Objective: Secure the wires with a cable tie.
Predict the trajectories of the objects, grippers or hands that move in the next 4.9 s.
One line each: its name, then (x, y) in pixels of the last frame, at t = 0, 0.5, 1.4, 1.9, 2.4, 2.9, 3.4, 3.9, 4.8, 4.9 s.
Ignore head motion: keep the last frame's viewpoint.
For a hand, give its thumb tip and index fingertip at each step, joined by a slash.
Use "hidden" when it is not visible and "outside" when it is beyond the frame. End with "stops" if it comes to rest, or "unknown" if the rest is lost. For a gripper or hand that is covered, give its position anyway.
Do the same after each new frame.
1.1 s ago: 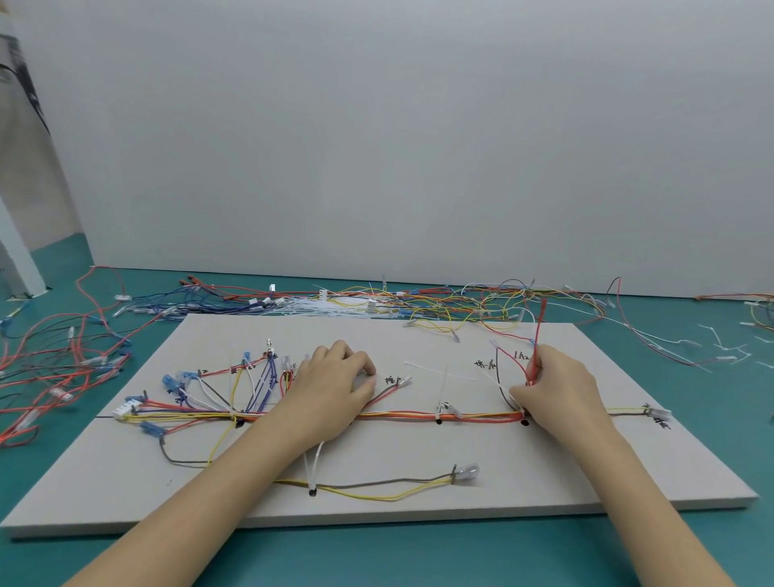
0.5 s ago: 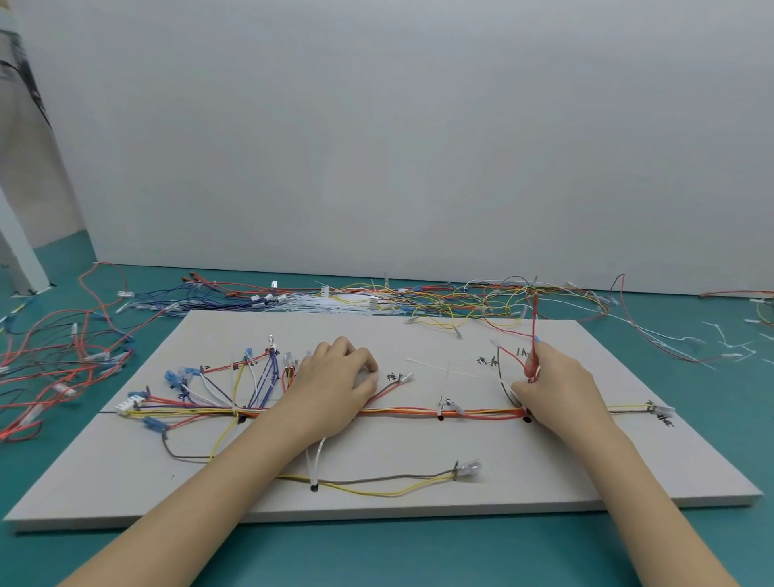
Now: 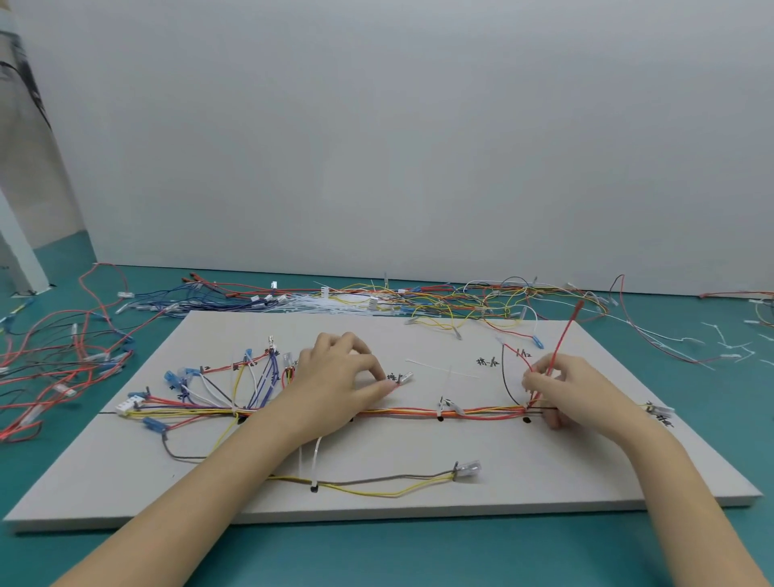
multicolored wire harness with cable ties: (377, 411) (380, 411) (379, 411) (380, 410) (377, 411) (374, 408) (374, 409) (372, 411) (457, 414) (457, 411)
white marked assembly board: (383, 410) (383, 410) (383, 410) (383, 410) (383, 410) (383, 410) (383, 410) (383, 410) (473, 412) (474, 410)
left hand: (396, 376)/(388, 378) (421, 412)/(414, 412) (429, 405)/(427, 402) (427, 401)/(422, 403) (427, 398)/(423, 399) (338, 334)/(333, 349) (284, 414)/(309, 398) (308, 421)/(306, 412) (420, 404)/(416, 398) (421, 407)/(415, 389)
right hand: (522, 380)/(528, 383) (528, 373)/(543, 381) (525, 412)/(509, 409) (473, 405)/(463, 383) (438, 400)/(432, 403) (437, 393)/(420, 353) (342, 410)/(345, 387) (350, 405)/(343, 403) (450, 410)/(442, 410) (452, 411)/(443, 389)

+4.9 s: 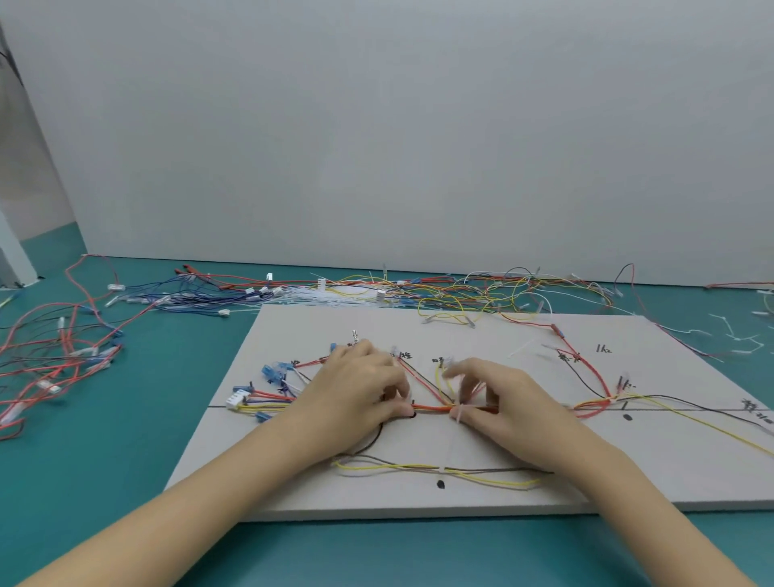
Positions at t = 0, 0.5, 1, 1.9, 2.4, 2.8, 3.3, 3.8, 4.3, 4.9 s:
multicolored wire harness with cable ties: (457, 408) (456, 408) (456, 407) (454, 405) (446, 364) (448, 380) (417, 322) (430, 271) (389, 352) (438, 358)
left hand: (420, 403)/(414, 385) (348, 419)/(347, 402) (341, 397)/(348, 399) (348, 401)/(353, 402) (346, 384)/(350, 388) (343, 381)/(345, 374) (312, 349)/(314, 353) (365, 294)/(372, 294) (329, 284)/(356, 259) (424, 306)/(439, 242)
right hand: (452, 408)/(443, 385) (450, 403)/(435, 401) (459, 395)/(439, 395) (472, 402)/(441, 399) (464, 364)/(450, 362) (479, 385)/(466, 375) (490, 312)/(483, 311) (543, 232)/(530, 225) (436, 372)/(436, 372) (423, 393)/(407, 378)

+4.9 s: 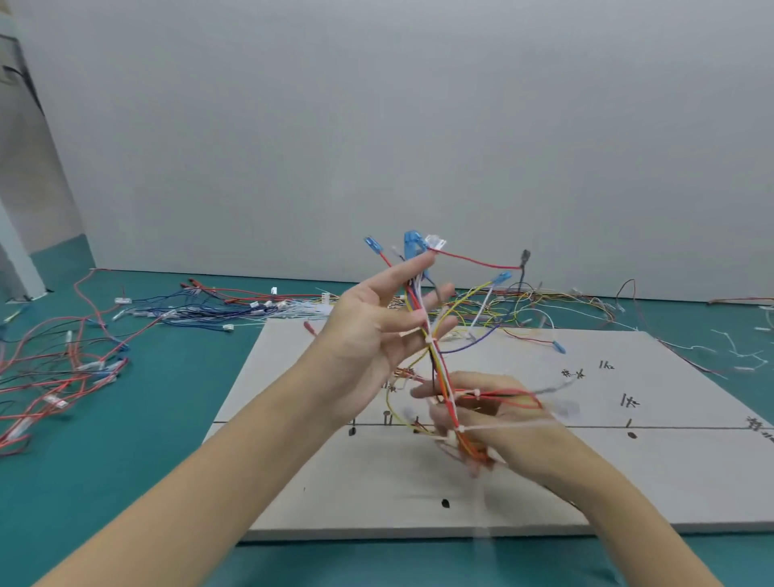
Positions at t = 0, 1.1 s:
multicolored wire harness with cable ties: (443, 375) (405, 336)
left hand: (429, 324)/(444, 261) (399, 284)/(397, 241)
right hand: (428, 411)/(412, 396) (388, 392)/(405, 381)

